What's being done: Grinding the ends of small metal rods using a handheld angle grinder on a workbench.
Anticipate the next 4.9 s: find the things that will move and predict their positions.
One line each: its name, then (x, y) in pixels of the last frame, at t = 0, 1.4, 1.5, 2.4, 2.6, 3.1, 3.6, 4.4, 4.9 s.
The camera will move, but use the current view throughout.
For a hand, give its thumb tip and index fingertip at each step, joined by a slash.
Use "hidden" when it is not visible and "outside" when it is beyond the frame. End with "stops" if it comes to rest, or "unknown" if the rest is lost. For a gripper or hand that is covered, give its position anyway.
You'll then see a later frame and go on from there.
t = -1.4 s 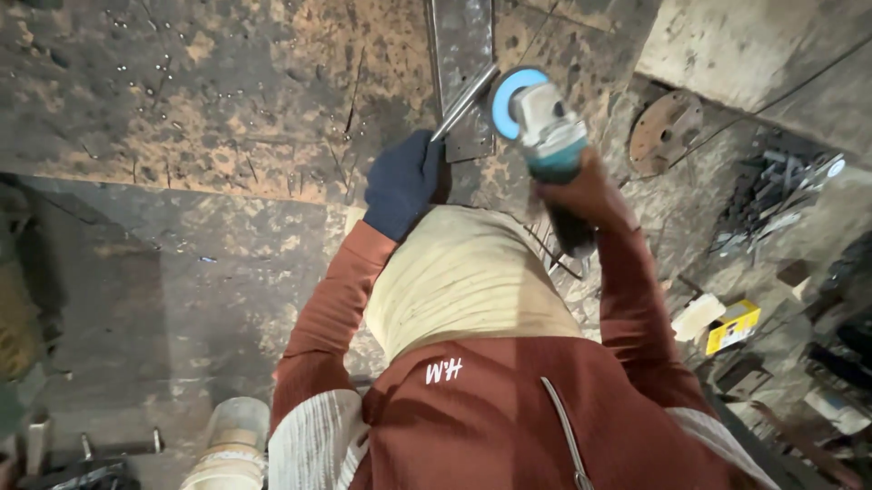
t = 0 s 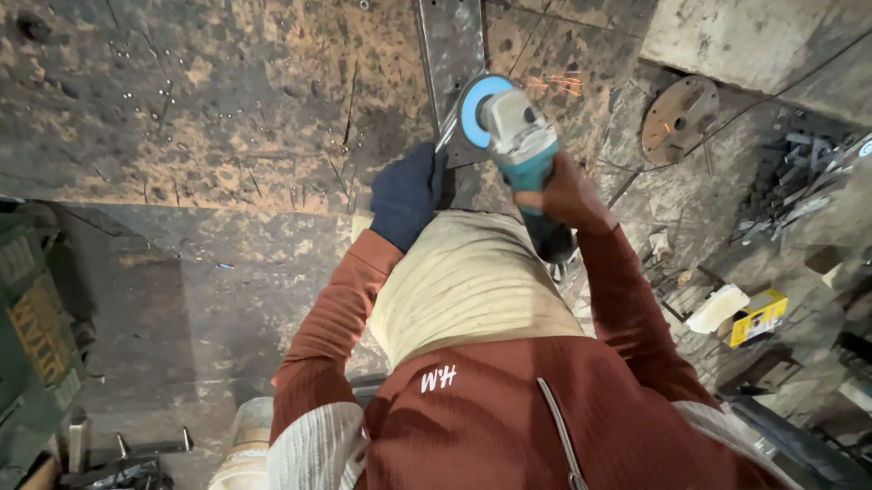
teal angle grinder with blue disc: (523, 158) (523, 157) (538, 137) (557, 151) (556, 155) (558, 152) (561, 123) (537, 87) (535, 87)
shiny metal rod: (451, 125) (451, 122) (455, 105) (450, 95) (450, 99) (450, 99) (448, 96) (450, 104) (452, 104)
left hand: (445, 158)/(432, 157) (436, 154)/(437, 169) (431, 146)/(441, 166) (421, 132)/(414, 110) (423, 134)/(413, 113) (428, 138)/(422, 121) (423, 137)/(435, 144) (436, 135)/(432, 120) (439, 133)/(436, 123)
right hand: (514, 203)/(513, 160) (517, 200)/(524, 151) (526, 181)/(534, 141) (540, 188)/(551, 152) (538, 192)/(546, 157) (539, 188)/(557, 152) (549, 157)/(572, 117) (531, 144)/(550, 75) (526, 142)/(543, 72)

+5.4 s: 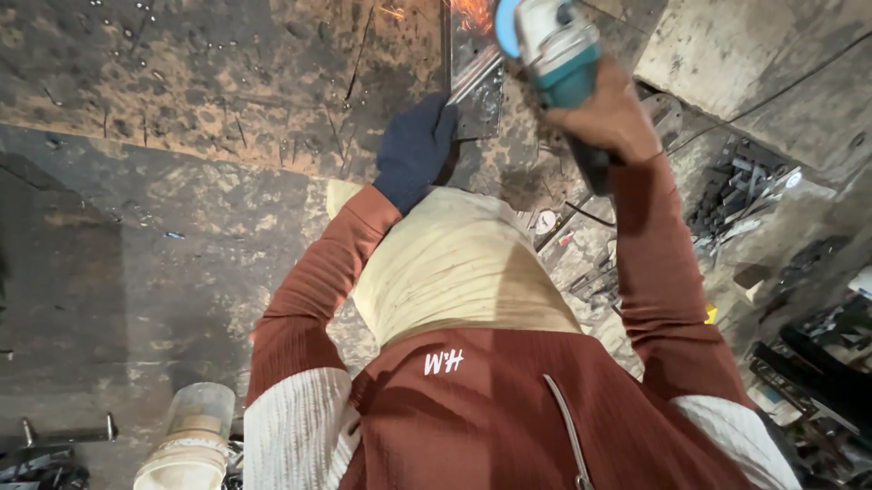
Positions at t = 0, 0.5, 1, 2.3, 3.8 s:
teal angle grinder with blue disc: (564, 72) (568, 77) (559, 75) (596, 51) (564, 82)
left hand: (453, 108)/(449, 97) (446, 107)/(447, 104) (442, 103)/(449, 123) (445, 108)/(444, 105) (445, 105)/(450, 122)
right hand: (549, 126)/(588, 67) (552, 132)/(589, 59) (543, 124)/(569, 61) (578, 100)/(615, 41) (552, 126)/(584, 71)

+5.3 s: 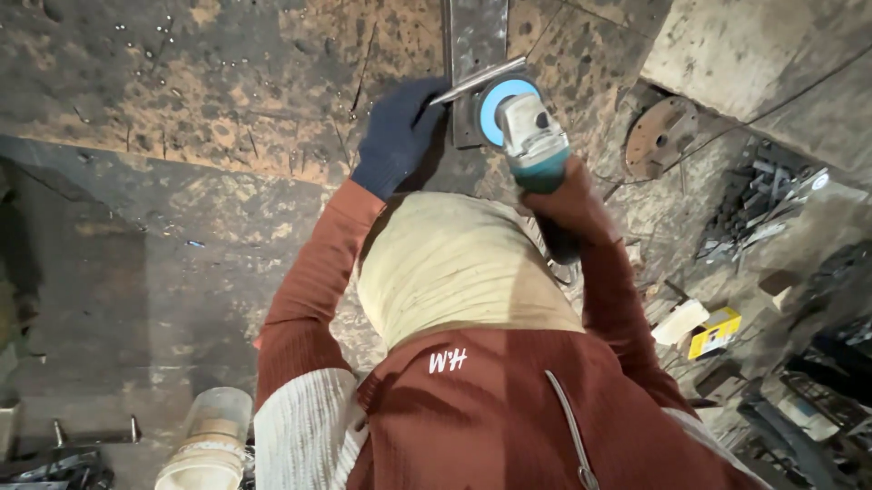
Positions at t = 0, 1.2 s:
teal angle grinder with blue disc: (538, 162) (518, 160)
left hand: (439, 104)/(441, 84) (431, 85)/(437, 112)
right hand: (522, 198)/(531, 165) (507, 197)/(525, 139)

